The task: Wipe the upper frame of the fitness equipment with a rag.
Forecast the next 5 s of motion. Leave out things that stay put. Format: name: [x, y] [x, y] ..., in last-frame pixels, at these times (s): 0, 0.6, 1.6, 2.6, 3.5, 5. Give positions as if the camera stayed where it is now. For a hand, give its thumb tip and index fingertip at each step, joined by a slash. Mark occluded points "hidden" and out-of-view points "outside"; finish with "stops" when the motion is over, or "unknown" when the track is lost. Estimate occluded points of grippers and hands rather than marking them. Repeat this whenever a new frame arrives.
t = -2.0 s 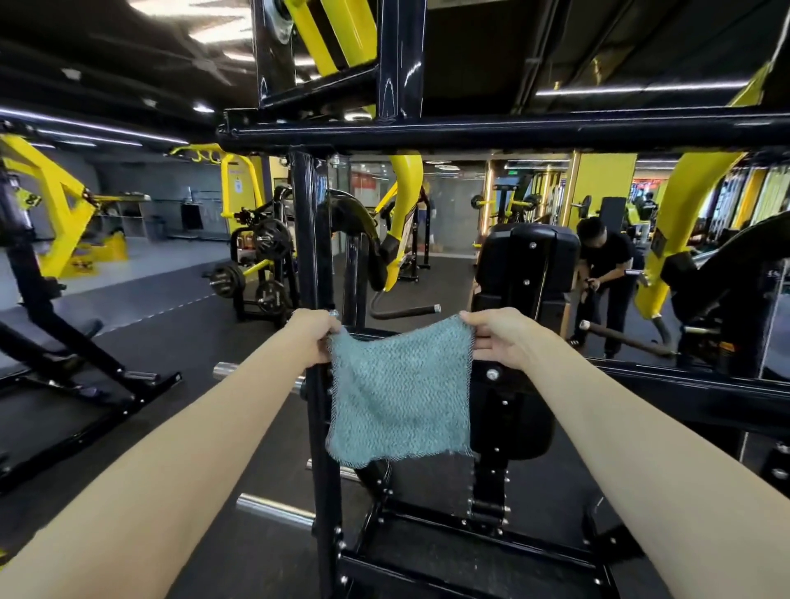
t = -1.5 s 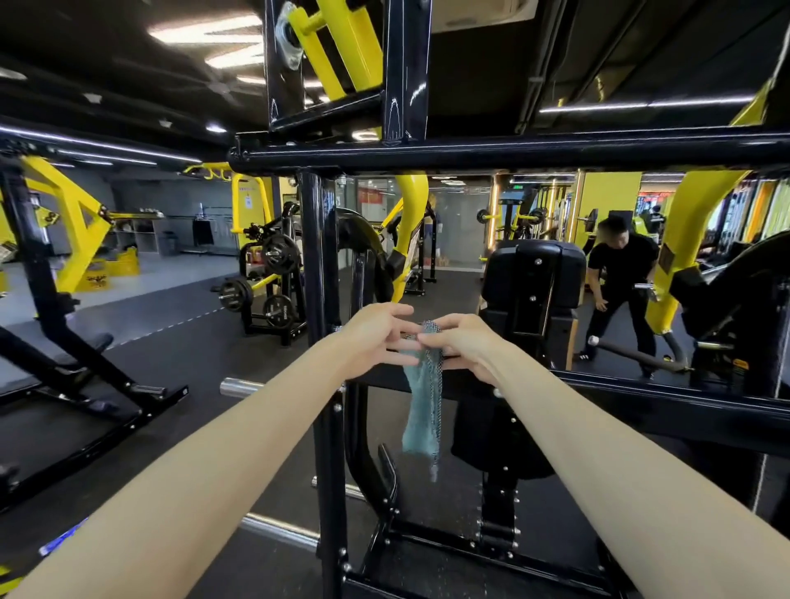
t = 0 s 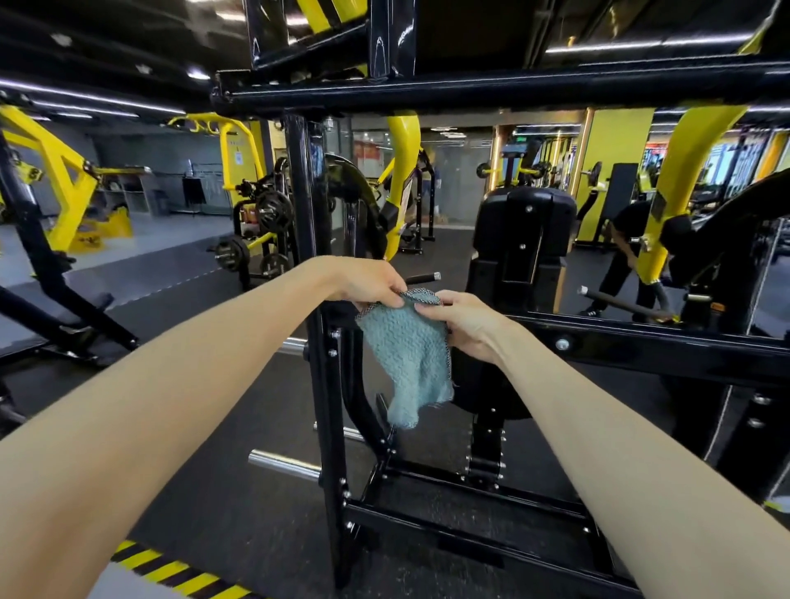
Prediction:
teal cleaning rag: [410, 354] [413, 341] [382, 338] [379, 369] [414, 410] [429, 300]
left hand: [403, 303]/[403, 316] [438, 269]/[428, 283] [320, 295]/[331, 299] [324, 319]/[331, 320] [415, 353]/[420, 369] [412, 294]/[415, 276]
right hand: [411, 309]/[410, 306] [424, 337]/[421, 330] [451, 328]/[444, 331] [431, 376]/[435, 376] [414, 358]/[412, 354] [444, 302]/[454, 290]

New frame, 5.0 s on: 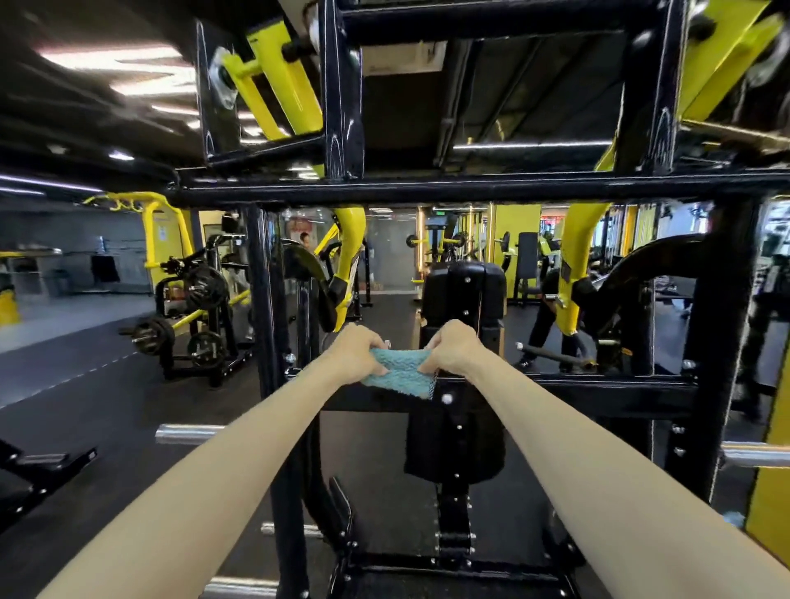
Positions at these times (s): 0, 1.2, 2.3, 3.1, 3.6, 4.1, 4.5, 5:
teal cleaning rag: [402, 373] [698, 187] [781, 119] [761, 136] [755, 140] [784, 135] [768, 134] [752, 131]
left hand: [386, 369]/[386, 351] [704, 162]/[681, 161] outside [772, 119]/[776, 129] [776, 122]/[767, 130] [789, 123]/[781, 131] [788, 122]/[778, 129] [767, 125]/[771, 119]
right hand: [418, 374]/[424, 362] [776, 204]/[777, 195] outside [777, 129]/[775, 122] [773, 129]/[770, 124] [779, 128]/[776, 126] [780, 127]/[776, 122] [774, 125]/[771, 119]

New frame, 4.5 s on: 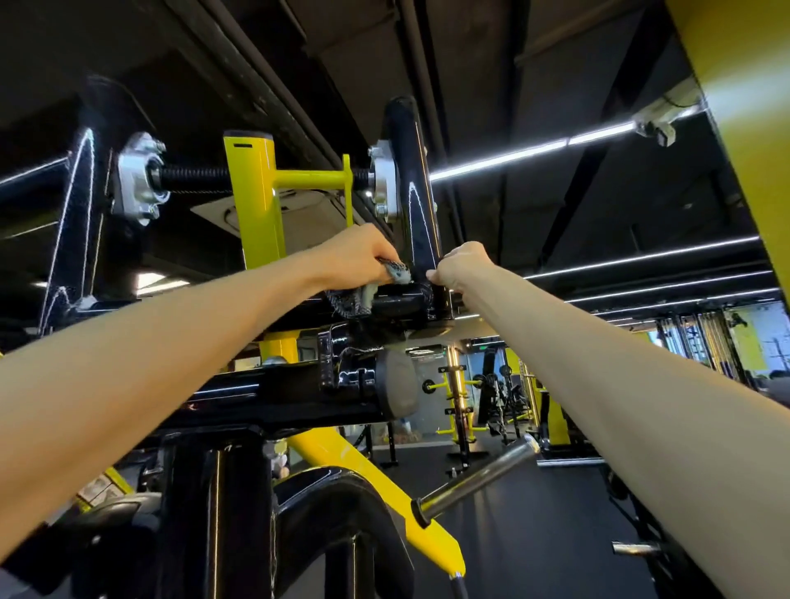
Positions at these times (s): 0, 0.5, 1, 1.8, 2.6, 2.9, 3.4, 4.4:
teal cleaning rag: [365, 290] [374, 285] [378, 299] [380, 295] [375, 289] [375, 290] [384, 275] [380, 296]
left hand: [384, 269]/[388, 279] [394, 272]/[399, 263] [399, 265]/[410, 245] [392, 266]/[409, 251] [392, 268]/[403, 249] [397, 274]/[398, 249] [394, 258]/[383, 234] [406, 274]/[407, 252]
right hand: [431, 270]/[444, 262] [426, 267]/[441, 258] [420, 270]/[442, 268] [422, 272]/[440, 265] [423, 272]/[442, 262] [420, 267]/[442, 262] [426, 273]/[464, 257] [419, 278]/[440, 266]

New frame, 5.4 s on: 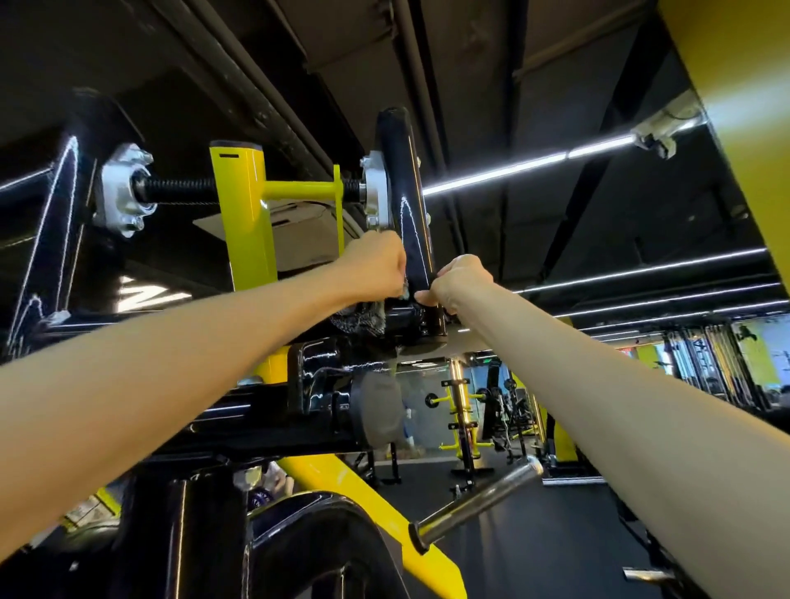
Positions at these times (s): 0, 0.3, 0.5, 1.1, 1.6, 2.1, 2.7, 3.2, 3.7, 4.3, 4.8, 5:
teal cleaning rag: [364, 316] [368, 307] [353, 303] [359, 296] [371, 277] [306, 264] [133, 303] hidden hidden [67, 311] [75, 308] outside
left hand: [399, 285]/[399, 285] [388, 280]/[386, 282] [396, 289]/[397, 285] [392, 291]/[392, 287] [374, 238]/[363, 234] [321, 242]/[321, 240] [105, 290]/[134, 286] [101, 311]/[116, 296] [89, 302]/[106, 299] [46, 324]/[85, 300] [44, 324]/[81, 297] outside/[32, 315]
right hand: [412, 294]/[433, 282] [409, 292]/[430, 283] [408, 292]/[429, 284] [407, 290]/[437, 287] [406, 294]/[434, 291] [414, 285]/[452, 265] [161, 283]/[178, 283] [74, 339]/[124, 315] [107, 333]/[110, 318] [89, 349]/[127, 306] [89, 351]/[130, 303] [89, 352]/[129, 313]

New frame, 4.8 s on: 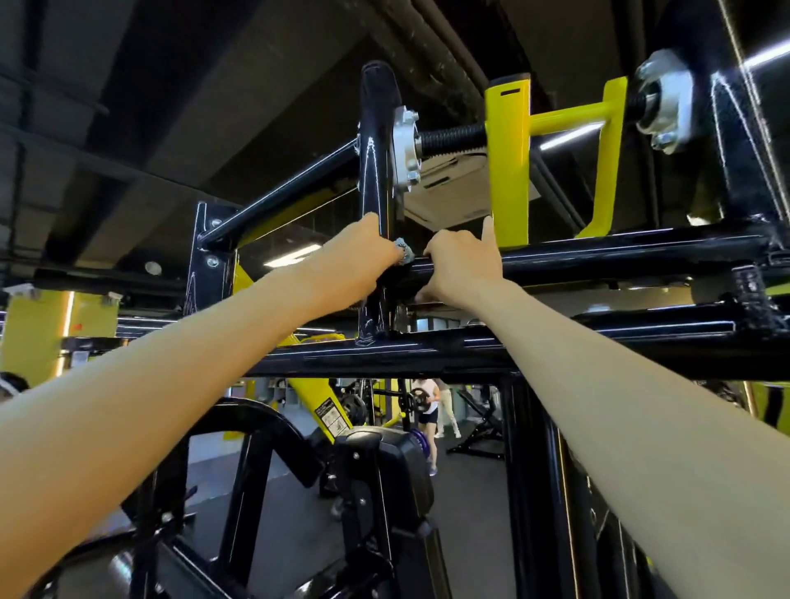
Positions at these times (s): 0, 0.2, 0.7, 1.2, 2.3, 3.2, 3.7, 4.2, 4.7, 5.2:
teal cleaning rag: [402, 253] [361, 280] [398, 255] [393, 264] [393, 251] [394, 252] [393, 261] [419, 250] [331, 288] [328, 301]
left hand: [387, 266]/[403, 244] [345, 270]/[375, 259] [393, 272]/[387, 264] [386, 255]/[393, 237] [415, 237]/[409, 244] [418, 229]/[423, 246] [372, 286]/[382, 266] [411, 251]/[422, 232] [321, 255]/[355, 258] [323, 284]/[337, 256]
right hand: [410, 289]/[428, 249] [410, 290]/[428, 258] [407, 289]/[426, 250] [409, 289]/[427, 254] [414, 291]/[431, 257] [412, 284]/[450, 251] [405, 292]/[423, 243] [406, 279]/[433, 245] [417, 261]/[421, 241] [347, 273]/[351, 267]

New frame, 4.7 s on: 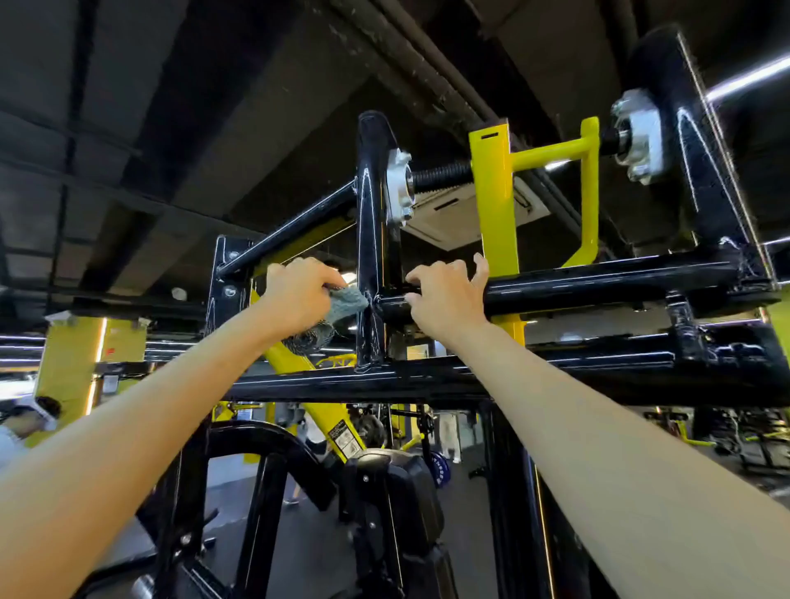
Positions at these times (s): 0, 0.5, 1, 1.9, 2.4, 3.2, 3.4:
teal cleaning rag: [328, 316] [324, 330] [357, 328] [408, 279] [374, 288] [397, 309] [410, 331]
left hand: [318, 287]/[350, 288] [320, 313]/[332, 288] [344, 345]/[359, 316] [386, 274]/[403, 264] [396, 264]/[409, 272] [359, 341]/[388, 317] [363, 353]/[405, 328]
right hand: [407, 290]/[412, 271] [339, 304]/[344, 298] [363, 294]/[354, 276] [418, 291]/[413, 252] [424, 269]/[429, 247] [427, 289]/[426, 268] [428, 289]/[426, 272]

